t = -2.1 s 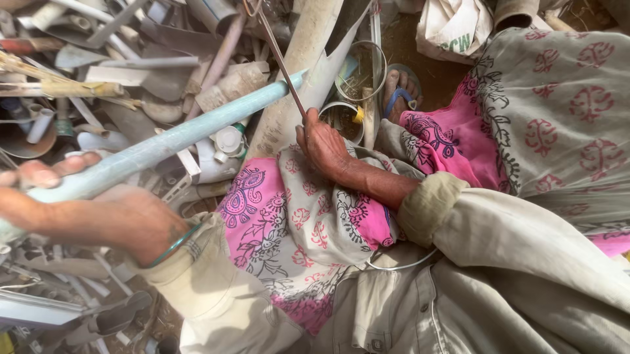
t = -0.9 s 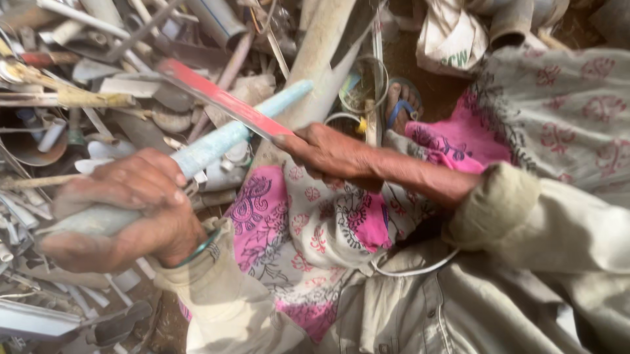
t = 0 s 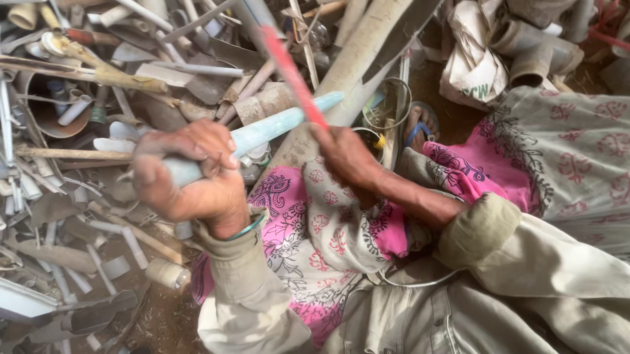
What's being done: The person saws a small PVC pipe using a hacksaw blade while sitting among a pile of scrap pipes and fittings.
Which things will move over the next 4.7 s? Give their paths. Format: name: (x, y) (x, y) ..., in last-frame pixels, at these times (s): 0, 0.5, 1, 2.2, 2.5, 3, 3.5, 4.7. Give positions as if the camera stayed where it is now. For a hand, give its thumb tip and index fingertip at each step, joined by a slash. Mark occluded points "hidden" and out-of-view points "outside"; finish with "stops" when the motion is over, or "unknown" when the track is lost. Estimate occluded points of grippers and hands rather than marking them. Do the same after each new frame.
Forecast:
light blue PVC pipe: (248, 138) (244, 140) (240, 141) (243, 149) (249, 143) (234, 138) (220, 136) (225, 121)
red hacksaw blade with blue grip: (293, 81) (282, 97) (241, 104) (290, 115) (236, 121) (296, 114) (338, 101) (246, 130)
left hand: (143, 163)/(194, 157) (150, 156)/(198, 153) (134, 150)/(186, 149) (167, 167)/(146, 107) (164, 156)/(146, 104) (82, 145)/(128, 143) (105, 141)/(98, 115) (147, 117)/(144, 93)
right hand: (313, 125)/(319, 152) (302, 152)/(308, 180) (282, 172)/(281, 185) (311, 158)/(328, 187) (296, 190)/(313, 211) (308, 155)/(316, 148) (336, 142)/(346, 140) (283, 193)/(292, 170)

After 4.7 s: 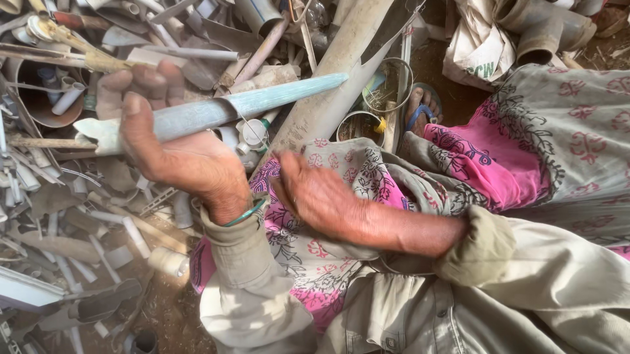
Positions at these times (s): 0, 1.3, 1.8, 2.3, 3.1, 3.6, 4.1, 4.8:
light blue PVC pipe: (217, 110) (199, 113) (197, 117) (202, 100) (222, 107) (255, 109) (247, 116) (234, 124)
red hacksaw blade with blue grip: (241, 120) (285, 99) (305, 84) (295, 70) (303, 83) (309, 71) (288, 88) (273, 76)
left hand: (133, 106)/(128, 81) (88, 107)/(108, 98) (57, 129)/(94, 112) (58, 104)/(70, 92) (119, 116)/(154, 116) (202, 128)/(213, 128) (122, 149)/(184, 127) (134, 127)/(169, 131)
right hand: (281, 185)/(290, 161) (309, 154)/(316, 135) (322, 123)/(339, 107) (325, 109)/(336, 103) (342, 123)/(338, 110) (344, 111)/(348, 115) (330, 122)/(339, 124) (322, 125)/(329, 131)

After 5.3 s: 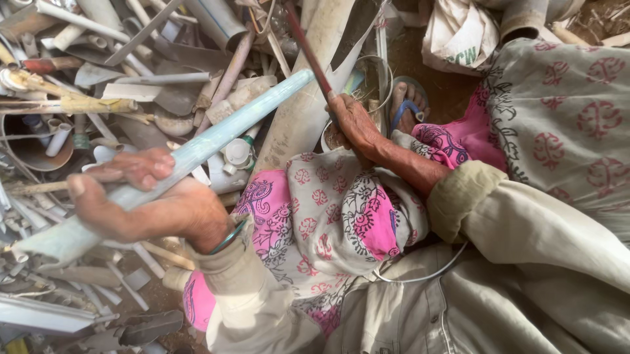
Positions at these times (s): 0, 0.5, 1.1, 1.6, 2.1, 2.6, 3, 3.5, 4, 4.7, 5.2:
light blue PVC pipe: (185, 157) (183, 161) (189, 156) (197, 153) (198, 148) (196, 151) (192, 159) (194, 151) (182, 156) (181, 157) (191, 160)
red hacksaw blade with blue grip: (308, 51) (311, 57) (262, 70) (302, 61) (280, 65) (204, 78) (246, 77) (278, 86) (306, 95) (312, 92) (316, 90)
left hand: (77, 179)/(114, 183) (59, 193)/(99, 183) (76, 183)/(116, 172) (104, 181)/(137, 178) (118, 162)/(143, 165) (109, 169)/(130, 170) (85, 181)/(123, 181) (82, 165)/(101, 166) (63, 196)/(101, 173) (72, 193)/(41, 163) (30, 204)/(71, 185)
right hand: (334, 93)/(330, 113) (328, 95)/(332, 132) (310, 111)/(330, 156) (320, 100)/(330, 144) (307, 112)/(321, 152) (271, 128)/(295, 167) (284, 142)/(301, 150) (308, 143)/(308, 140) (324, 140)/(334, 132) (299, 133)/(307, 128) (329, 128)/(336, 115)

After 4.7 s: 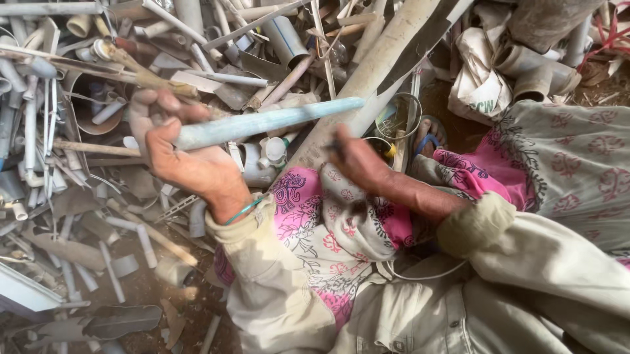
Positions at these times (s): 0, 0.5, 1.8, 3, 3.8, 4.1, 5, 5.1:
light blue PVC pipe: (256, 123) (260, 129) (287, 142) (282, 116) (292, 105) (286, 111) (279, 111) (281, 109)
red hacksaw blade with blue grip: (349, 114) (353, 114) (330, 127) (357, 122) (360, 112) (358, 114) (352, 122) (342, 123)
left hand: (168, 125)/(153, 95) (134, 123)/(164, 120) (183, 166)/(225, 165) (161, 100)/(204, 118) (219, 89)/(190, 64) (171, 95)/(214, 111) (150, 88)/(196, 109) (156, 85)/(202, 109)
right hand: (331, 145)/(338, 143) (357, 148)/(364, 139) (344, 148)/(348, 145) (344, 152)/(349, 153) (356, 150)/(355, 155) (337, 149)/(342, 153) (351, 150)/(356, 163) (317, 156)/(327, 149)

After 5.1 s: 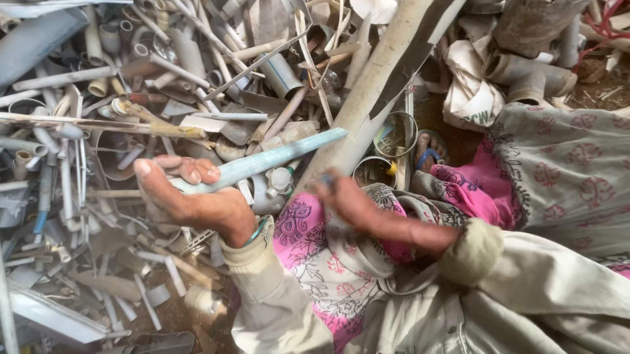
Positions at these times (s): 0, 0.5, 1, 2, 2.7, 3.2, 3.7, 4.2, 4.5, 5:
light blue PVC pipe: (256, 163) (266, 162) (262, 163) (267, 162) (262, 161) (257, 167) (248, 168) (289, 171) (380, 52) (276, 145)
red hacksaw blade with blue grip: (334, 148) (276, 165) (339, 144) (272, 159) (289, 150) (321, 146) (348, 143) (329, 154) (424, 32) (353, 104)
left hand: (134, 167)/(181, 176) (143, 167)/(177, 162) (139, 165)/(148, 141) (153, 168)/(154, 141) (157, 164)/(161, 144) (149, 179)/(158, 155) (131, 166)/(134, 152) (220, 225)/(229, 145) (297, 127)/(321, 161) (195, 143)/(210, 152)
right hand: (311, 185)/(322, 176) (306, 200)/(313, 192) (334, 206)/(343, 176) (305, 196)/(313, 189) (312, 179)/(319, 174) (322, 174)/(326, 173) (348, 168)/(356, 178) (300, 168)/(307, 139) (377, 50)/(379, 54) (346, 141)/(350, 159)

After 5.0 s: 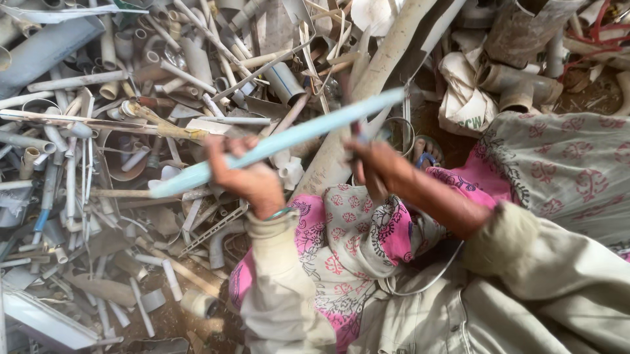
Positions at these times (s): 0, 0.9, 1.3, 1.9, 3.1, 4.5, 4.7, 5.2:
light blue PVC pipe: (281, 142) (249, 159) (238, 166) (241, 163) (232, 159) (239, 162) (237, 160) (242, 164)
red hacksaw blade with blue grip: (351, 108) (322, 135) (311, 145) (317, 143) (336, 142) (265, 150) (315, 147) (268, 145)
left hand: (206, 138)/(218, 147) (197, 139)/(205, 149) (187, 156)/(185, 156) (186, 155)/(206, 157) (184, 141)/(204, 152) (196, 145)/(212, 153) (192, 144)/(210, 151) (202, 145)/(214, 153)
right hand: (345, 142)/(348, 160) (334, 183)/(339, 185) (324, 170)/(332, 172) (326, 172)/(331, 180) (337, 173)/(346, 173) (311, 197)/(320, 195) (334, 176)/(342, 180) (311, 192)/(319, 184)

